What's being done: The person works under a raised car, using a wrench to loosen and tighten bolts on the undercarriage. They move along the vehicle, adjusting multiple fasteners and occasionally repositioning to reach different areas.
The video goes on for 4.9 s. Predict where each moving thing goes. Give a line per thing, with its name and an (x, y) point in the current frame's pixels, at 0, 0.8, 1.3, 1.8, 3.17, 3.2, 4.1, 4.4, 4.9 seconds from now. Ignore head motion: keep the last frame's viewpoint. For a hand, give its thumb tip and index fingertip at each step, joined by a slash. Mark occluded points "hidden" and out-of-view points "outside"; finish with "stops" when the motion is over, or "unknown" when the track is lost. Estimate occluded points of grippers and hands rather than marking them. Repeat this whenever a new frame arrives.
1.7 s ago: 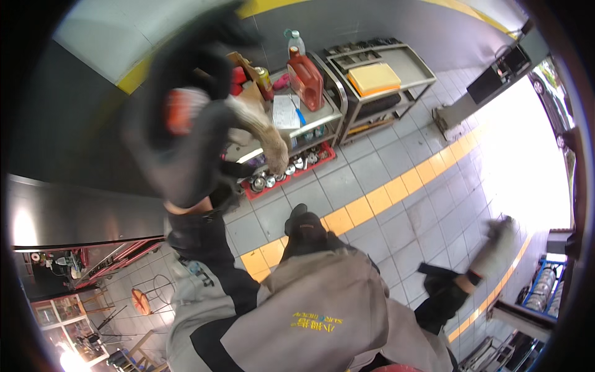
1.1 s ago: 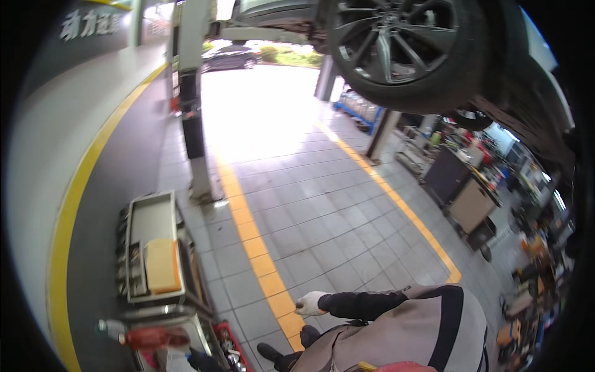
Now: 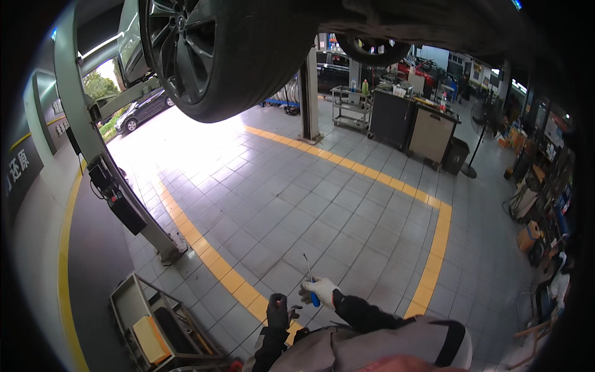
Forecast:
blue-handled metal pry tool: (311, 282) (338, 229) (360, 192) (340, 208) (325, 185) (325, 183) (329, 84) (311, 51) (304, 32)
left hand: (291, 301)/(287, 297) (334, 230)/(333, 229) (348, 209)/(343, 208) (330, 195)/(338, 196) (305, 161)/(308, 160) (304, 156)/(308, 158) (281, 35)/(281, 29) (287, 18)/(284, 14) (283, 25)/(282, 19)
right hand: (301, 283)/(300, 287) (335, 232)/(336, 235) (351, 196)/(353, 196) (339, 209)/(340, 210) (327, 189)/(325, 191) (326, 185)/(323, 186) (334, 81)/(329, 79) (323, 50)/(322, 49) (310, 38)/(312, 37)

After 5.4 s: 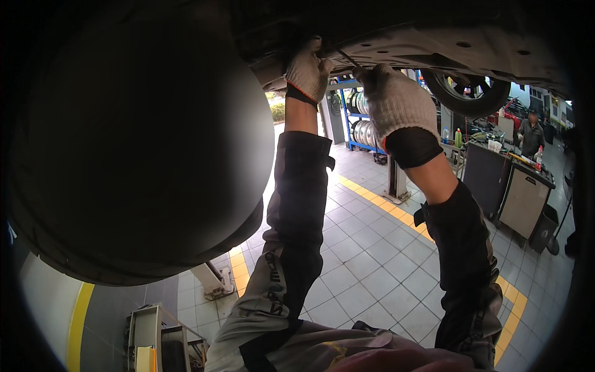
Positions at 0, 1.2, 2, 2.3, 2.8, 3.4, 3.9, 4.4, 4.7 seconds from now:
blue-handled metal pry tool: (359, 67) (358, 54) (353, 55) (359, 55) (360, 53) (349, 57) (390, 107) (502, 80) (503, 76)
left hand: (327, 59)/(324, 46) (322, 44)/(322, 42) (338, 54)/(333, 47) (323, 42)/(319, 38) (332, 55)/(321, 34) (325, 50)/(321, 44) (325, 57)/(350, 59) (417, 46)/(413, 45) (428, 34)/(421, 29)
right hand: (372, 87)/(374, 85) (360, 60)/(377, 65) (362, 78)/(369, 77) (370, 68)/(366, 56) (366, 62)/(375, 54) (351, 63)/(370, 61) (396, 119)/(410, 131) (502, 97)/(495, 104) (502, 91)/(495, 111)

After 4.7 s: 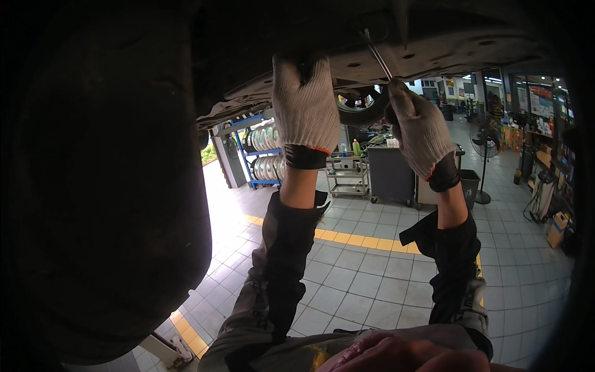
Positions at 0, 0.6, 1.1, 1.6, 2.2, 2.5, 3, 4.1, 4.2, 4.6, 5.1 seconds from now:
blue-handled metal pry tool: (390, 77) (395, 64) (390, 67) (373, 69) (401, 53) (392, 61) (384, 65) (508, 81) (513, 70) (501, 78) (502, 66)
left hand: (321, 59)/(314, 56) (344, 37)/(327, 34) (338, 45)/(327, 39) (327, 39)/(319, 33) (338, 37)/(330, 29) (347, 35)/(337, 26) (362, 40)/(351, 36) (353, 144)/(365, 150) (364, 141)/(375, 146) (389, 109)/(400, 111) (451, 37)/(463, 54)
right hand: (389, 90)/(386, 108) (399, 85)/(400, 75) (388, 82)/(401, 85) (382, 70)/(397, 116) (410, 83)/(412, 83) (398, 97)/(400, 85) (388, 75)/(395, 89) (529, 90)/(514, 135) (530, 76)/(518, 127) (518, 94)/(494, 112) (516, 73)/(509, 118)

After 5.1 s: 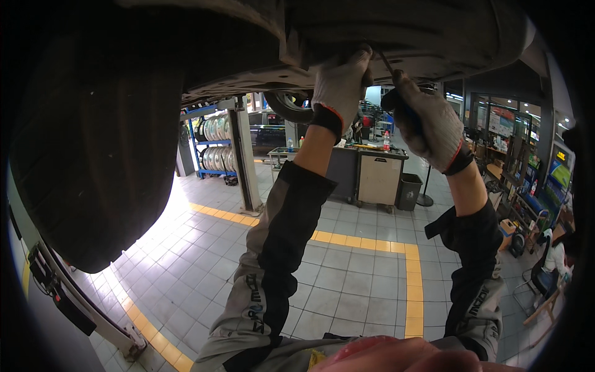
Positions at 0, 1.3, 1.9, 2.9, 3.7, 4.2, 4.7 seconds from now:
blue-handled metal pry tool: (392, 74) (384, 88) (356, 75) (327, 64) (351, 55) (369, 51) (378, 54)
left hand: (362, 56)/(371, 68) (370, 68)/(364, 57) (354, 48)/(346, 51) (344, 41)/(336, 43) (353, 44)/(340, 48) (357, 40)/(335, 50) (359, 43)/(344, 47)
right hand: (404, 78)/(396, 109) (370, 90)/(371, 101) (364, 89)/(341, 97) (325, 94)/(322, 72) (358, 69)/(347, 75) (377, 72)/(370, 67) (390, 88)/(378, 67)

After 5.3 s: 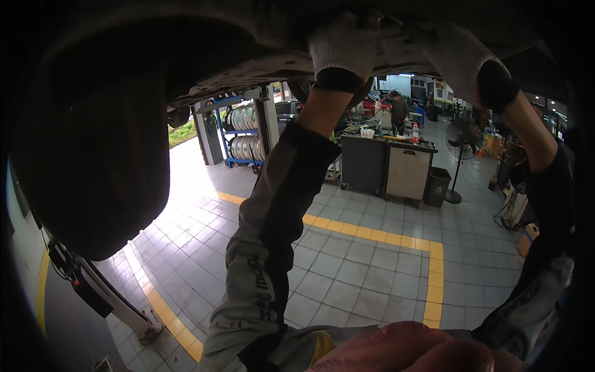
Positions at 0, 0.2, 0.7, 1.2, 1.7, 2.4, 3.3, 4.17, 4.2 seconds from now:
blue-handled metal pry tool: (405, 26) (409, 24) (415, 24) (414, 23) (421, 34) (432, 21) (426, 17) stops
left hand: (374, 39)/(369, 18) (377, 37)/(374, 17) (371, 33)/(373, 16) (374, 22)/(370, 20) (368, 32)/(375, 17) (362, 36)/(375, 16) (362, 32)/(360, 16) (387, 7)/(395, 11) (387, 6)/(396, 11)
right hand: (444, 57)/(421, 36) (441, 51)/(416, 29) (443, 45)/(417, 25) (442, 48)/(427, 28) (451, 63)/(422, 36) (473, 42)/(437, 17) (460, 34)/(460, 25) stops

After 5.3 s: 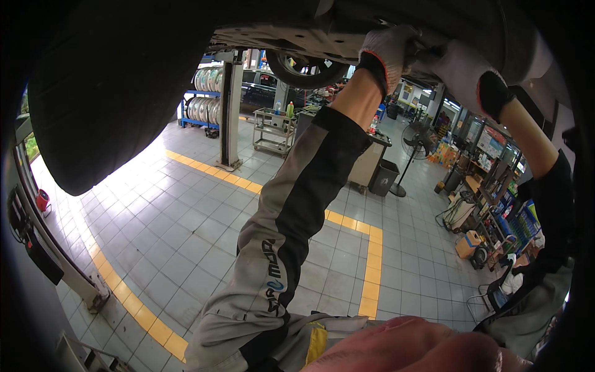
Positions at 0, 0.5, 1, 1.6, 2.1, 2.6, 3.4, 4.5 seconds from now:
blue-handled metal pry tool: (424, 48) (425, 49) (425, 46) (428, 48) (435, 105) (517, 128) (468, 88) (458, 76)
left hand: (407, 25)/(415, 34) (411, 30)/(422, 41) (390, 35)/(397, 29) (383, 46)/(385, 32) (373, 57)/(378, 70) (423, 82)/(427, 94) (488, 73)/(483, 64) (469, 57)/(462, 51)
right hand: (440, 73)/(437, 68) (436, 67)/(434, 56) (448, 65)/(448, 60) (436, 64)/(438, 61) (439, 115)/(443, 116) (516, 131)/(509, 144) (475, 97)/(456, 91) (457, 81)/(453, 74)

